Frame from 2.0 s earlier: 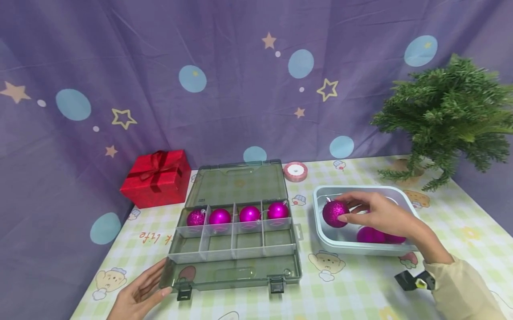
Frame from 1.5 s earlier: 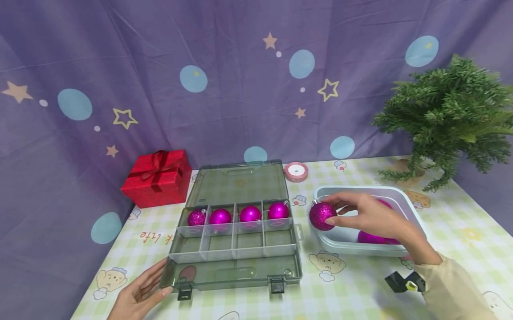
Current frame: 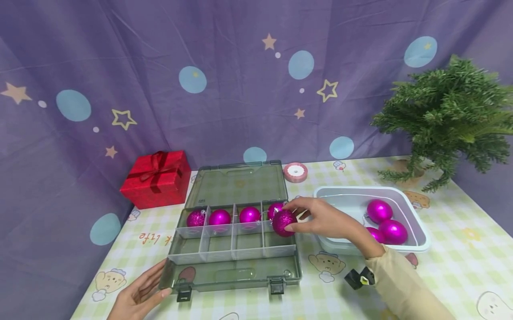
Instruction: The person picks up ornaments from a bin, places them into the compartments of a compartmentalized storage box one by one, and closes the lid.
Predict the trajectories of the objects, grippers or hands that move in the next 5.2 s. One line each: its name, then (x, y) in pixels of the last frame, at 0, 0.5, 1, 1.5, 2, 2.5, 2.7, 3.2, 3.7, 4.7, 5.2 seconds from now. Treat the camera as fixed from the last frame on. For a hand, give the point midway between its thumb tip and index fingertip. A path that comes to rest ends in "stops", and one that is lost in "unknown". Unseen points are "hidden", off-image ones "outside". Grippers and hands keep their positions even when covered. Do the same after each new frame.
glittery magenta ball ornament: (284, 223) (277, 236) stops
smooth magenta ball ornament: (379, 212) (379, 212) (379, 212) (379, 212) (379, 212) (379, 212) (378, 211) (380, 211) (371, 212) (360, 205) (341, 203)
right hand: (278, 221) (278, 222) (287, 218) (309, 210) (343, 206) (368, 202) (370, 202) (368, 206) (362, 210) (352, 204) (334, 202)

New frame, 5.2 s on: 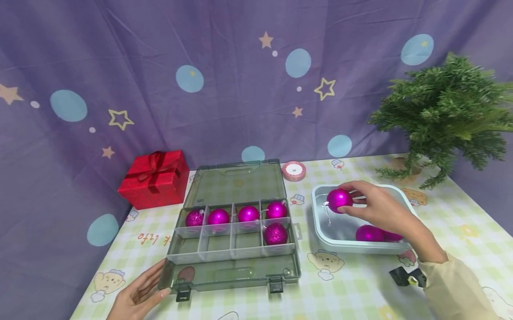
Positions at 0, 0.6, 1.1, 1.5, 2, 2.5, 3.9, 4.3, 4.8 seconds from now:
smooth magenta ball ornament: (339, 201) (313, 200) (290, 204) (274, 208) (258, 218) (252, 224) (246, 237) stops
right hand: (332, 200) (306, 200) (284, 203) (266, 209) (251, 217) (244, 224) (289, 209) (321, 206) (351, 211)

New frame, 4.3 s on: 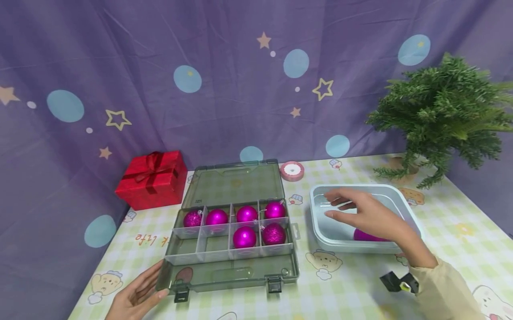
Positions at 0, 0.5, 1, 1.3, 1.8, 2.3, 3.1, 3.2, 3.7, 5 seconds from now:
smooth magenta ball ornament: (365, 236) (365, 236) (365, 236) (365, 236) (364, 233) (361, 229) (341, 207) (338, 205) (315, 202) (255, 204)
right hand: (319, 205) (348, 210) (358, 222) (357, 227) (355, 232) (354, 225) (338, 204) (335, 202) (312, 199) (252, 200)

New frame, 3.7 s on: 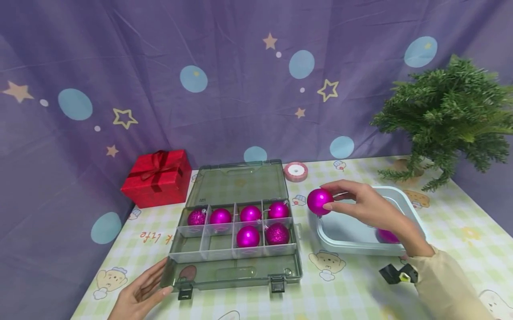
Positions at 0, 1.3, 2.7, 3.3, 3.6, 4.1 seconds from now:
smooth magenta ball ornament: (320, 202) (260, 203) (213, 217) (221, 239) stops
right hand: (316, 199) (256, 199) (206, 213) (214, 212) (224, 208) (253, 202)

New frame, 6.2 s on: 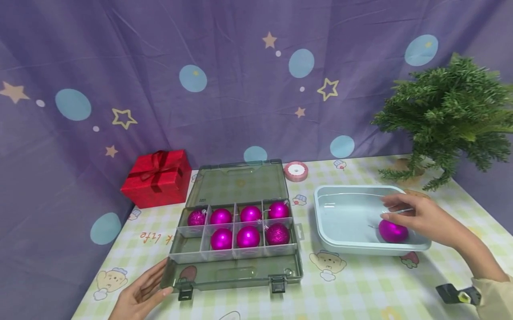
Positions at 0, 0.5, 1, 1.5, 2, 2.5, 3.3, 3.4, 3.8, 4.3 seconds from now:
smooth magenta ball ornament: (393, 230) (393, 230) (391, 230) (390, 229) (381, 228) (368, 215) (342, 203) (337, 203) (316, 203) (293, 205)
right hand: (377, 208) (376, 215) (382, 223) (383, 226) (375, 226) (364, 214) (340, 202) (336, 202) (314, 201) (292, 202)

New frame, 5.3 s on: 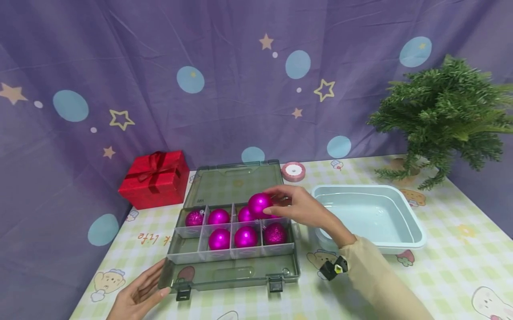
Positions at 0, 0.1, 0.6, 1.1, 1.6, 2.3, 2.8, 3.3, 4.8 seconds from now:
smooth magenta ball ornament: (260, 205) (257, 205) (240, 211) (220, 215) (200, 222) (185, 231) (186, 243) stops
left hand: (164, 269) (163, 269) (164, 268) (164, 269) (164, 268) (165, 268) (165, 268) (164, 267) (170, 176)
right hand: (258, 203) (255, 203) (237, 208) (215, 212) (195, 218) (180, 229) (181, 228) (216, 203) (279, 163)

